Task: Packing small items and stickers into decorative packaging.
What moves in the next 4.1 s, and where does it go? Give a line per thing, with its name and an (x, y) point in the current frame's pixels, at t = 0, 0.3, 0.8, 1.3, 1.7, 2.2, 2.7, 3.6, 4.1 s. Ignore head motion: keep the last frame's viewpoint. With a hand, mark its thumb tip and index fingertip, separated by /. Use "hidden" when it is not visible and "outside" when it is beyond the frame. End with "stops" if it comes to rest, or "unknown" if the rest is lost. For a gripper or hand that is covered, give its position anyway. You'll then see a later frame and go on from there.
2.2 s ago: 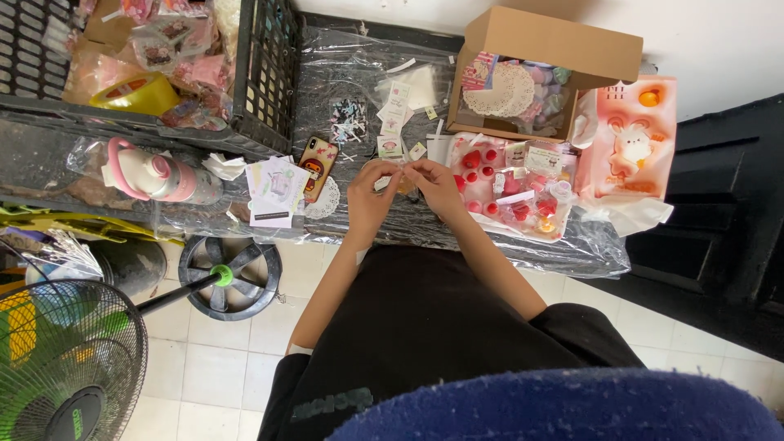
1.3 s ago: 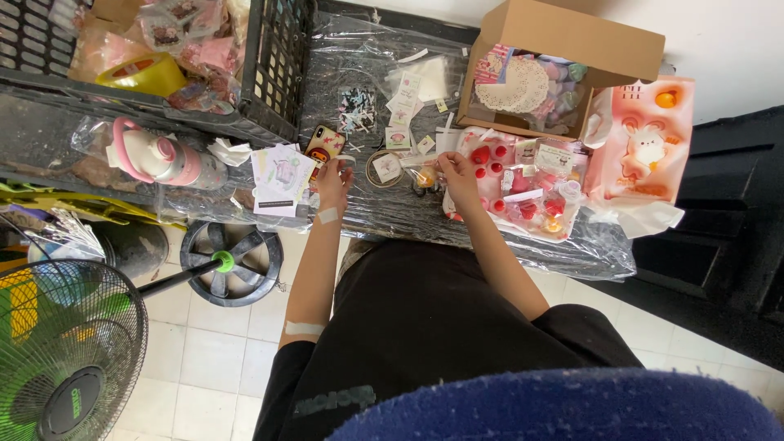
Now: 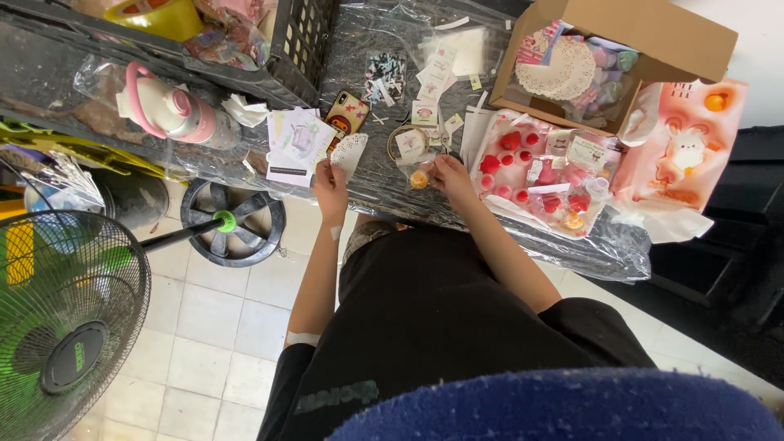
white paper doily: (349, 153) (372, 134) (372, 132) (394, 155) (396, 144) (418, 139) (421, 138) (412, 144) (412, 147)
left hand: (336, 166)/(336, 163) (362, 150)/(359, 143) (369, 147)/(369, 139) (377, 178)/(372, 170) (371, 165)/(370, 153) (394, 154)/(396, 143) (393, 150)/(378, 126) (383, 156)/(370, 140) (381, 158)/(368, 142)
right hand: (438, 157)/(434, 161) (445, 145)/(439, 147) (441, 147)/(437, 153) (419, 152)/(415, 155) (421, 152)/(424, 152) (431, 144)/(428, 139) (429, 136)/(429, 133) (422, 145)/(424, 136) (420, 150)/(423, 137)

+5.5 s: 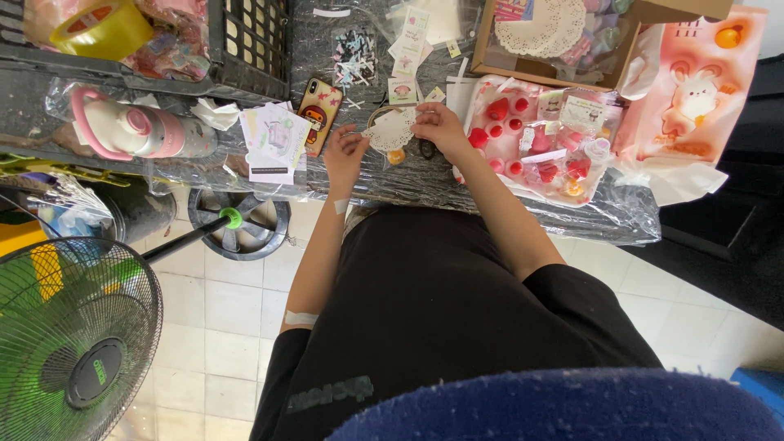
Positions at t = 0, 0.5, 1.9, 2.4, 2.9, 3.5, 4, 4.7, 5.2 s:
left hand: (367, 139)/(354, 127) (367, 141)/(353, 128) (366, 139)/(352, 127) (365, 139)/(352, 126) (374, 140)/(357, 124) (376, 141)/(363, 127) (372, 141)/(363, 127) (383, 143)/(369, 126) (392, 145)/(386, 139)
right hand: (413, 127)/(417, 109) (412, 126)/(417, 111) (410, 122)/(414, 111) (407, 128)/(412, 109) (407, 128)/(413, 110) (410, 132)/(413, 113) (409, 131)/(415, 113) (408, 138)/(413, 119) (400, 146)/(400, 124)

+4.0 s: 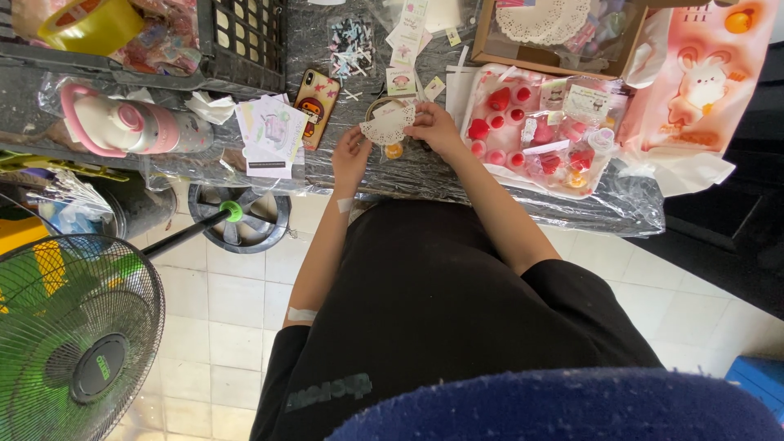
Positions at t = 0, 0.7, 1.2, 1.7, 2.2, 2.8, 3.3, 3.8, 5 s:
white paper doily: (388, 126) (388, 132) (393, 136) (392, 135) (391, 139) (392, 144) (392, 145) (393, 147) (389, 159)
left hand: (369, 140)/(360, 126) (380, 142)/(366, 124) (389, 144)/(384, 137) (380, 140)/(371, 123) (383, 146)/(382, 131) (381, 146)/(379, 135) (381, 146)/(375, 142) (389, 151)/(384, 146) (373, 170)/(373, 162)
right hand: (406, 129)/(412, 111) (406, 137)/(411, 116) (397, 145)/(397, 123) (406, 137)/(407, 112) (402, 142)/(402, 130) (404, 145)/(406, 135) (404, 146)/(407, 139) (393, 154)/(402, 147) (401, 160)/(398, 149)

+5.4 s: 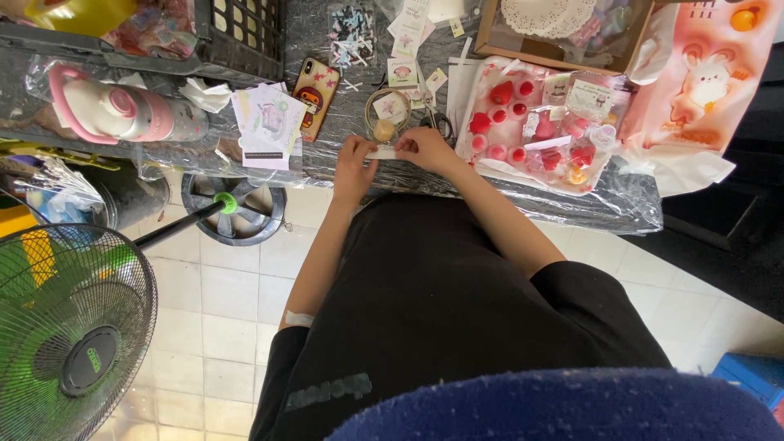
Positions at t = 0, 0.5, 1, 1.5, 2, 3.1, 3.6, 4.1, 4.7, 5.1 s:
small clear bag with orange item: (383, 132) (383, 131) (381, 133) (381, 132) (383, 134) (381, 128) (377, 135) (384, 141) (393, 119) (418, 118)
white paper doily: (383, 152) (384, 152) (389, 153) (389, 147) (396, 143) (381, 138) (379, 143) (387, 135) (385, 118) (413, 106)
left hand: (375, 159)/(373, 147) (382, 157)/(374, 148) (378, 156)/(372, 154) (379, 151)/(369, 142) (387, 156)/(363, 138) (365, 147)/(367, 132) (380, 144)/(375, 141) (367, 138)/(366, 128) (409, 148)/(406, 145) (422, 145)/(424, 130)
right hand: (398, 157)/(398, 149) (401, 151)/(401, 144) (403, 151)/(407, 145) (399, 144)/(416, 131) (395, 145)/(417, 127) (394, 139)/(398, 132) (387, 144)/(393, 136) (403, 128)/(407, 125) (409, 105)/(405, 105) (426, 117)/(432, 113)

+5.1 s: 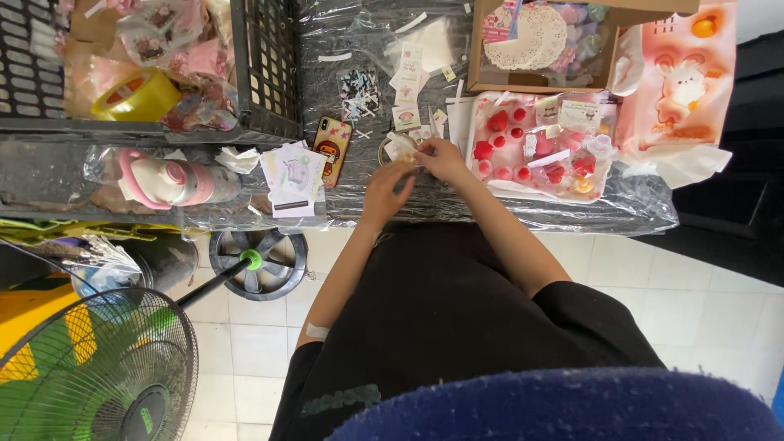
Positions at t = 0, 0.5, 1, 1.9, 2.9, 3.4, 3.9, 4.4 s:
small clear bag with orange item: (407, 157) (429, 147) (418, 133) (402, 119) (391, 150) (394, 151) (396, 153) (388, 143)
white paper doily: (401, 147) (431, 128) (423, 120) (405, 106) (402, 140) (397, 135) (391, 139) (381, 122)
left hand: (412, 179)/(411, 165) (425, 134)/(425, 112) (412, 123)/(410, 118) (376, 110)/(379, 90) (388, 132)/(389, 133) (377, 132)/(380, 132) (383, 139)/(382, 134) (372, 134)/(378, 134)
right hand: (415, 155)/(420, 151) (448, 140)/(444, 141) (429, 122)/(428, 110) (437, 95)/(421, 96) (410, 139)/(407, 142) (422, 131)/(414, 133) (417, 127)/(413, 132) (404, 113)/(407, 113)

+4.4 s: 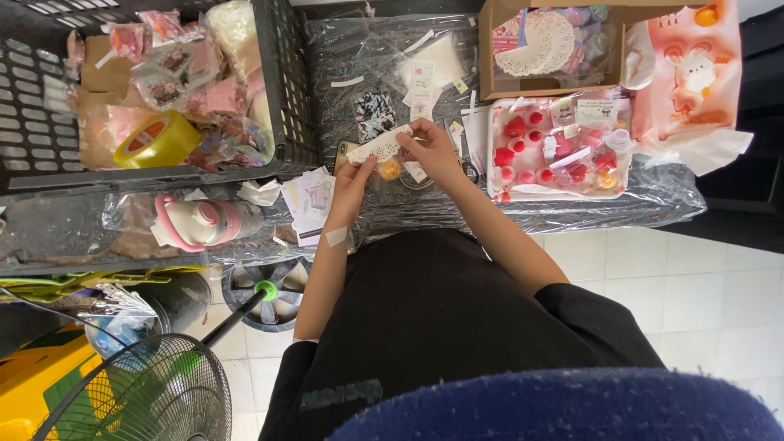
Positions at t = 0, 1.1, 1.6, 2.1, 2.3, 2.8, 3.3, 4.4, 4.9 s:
small clear bag with orange item: (387, 167) (373, 159) (374, 161) (382, 165) stops
white paper doily: (379, 147) (356, 135) (362, 135) (367, 142) stops
black-handled scissors: (467, 165) (462, 161) (440, 179) (410, 174) stops
left hand: (371, 159)/(376, 157) (355, 141)/(366, 146) (365, 139)/(369, 143) (375, 144)/(374, 159) (386, 149)/(383, 144) (382, 147)/(374, 161) (383, 146)/(383, 155) (372, 143)/(360, 164) (376, 144)/(369, 162)
right hand: (400, 137)/(403, 136) (467, 175)/(477, 159) (429, 194)/(437, 160) (401, 200)/(403, 166) (402, 203)/(405, 168) (403, 203)/(403, 173) (400, 197)/(405, 172) (396, 198)/(397, 173) (397, 195)/(398, 173)

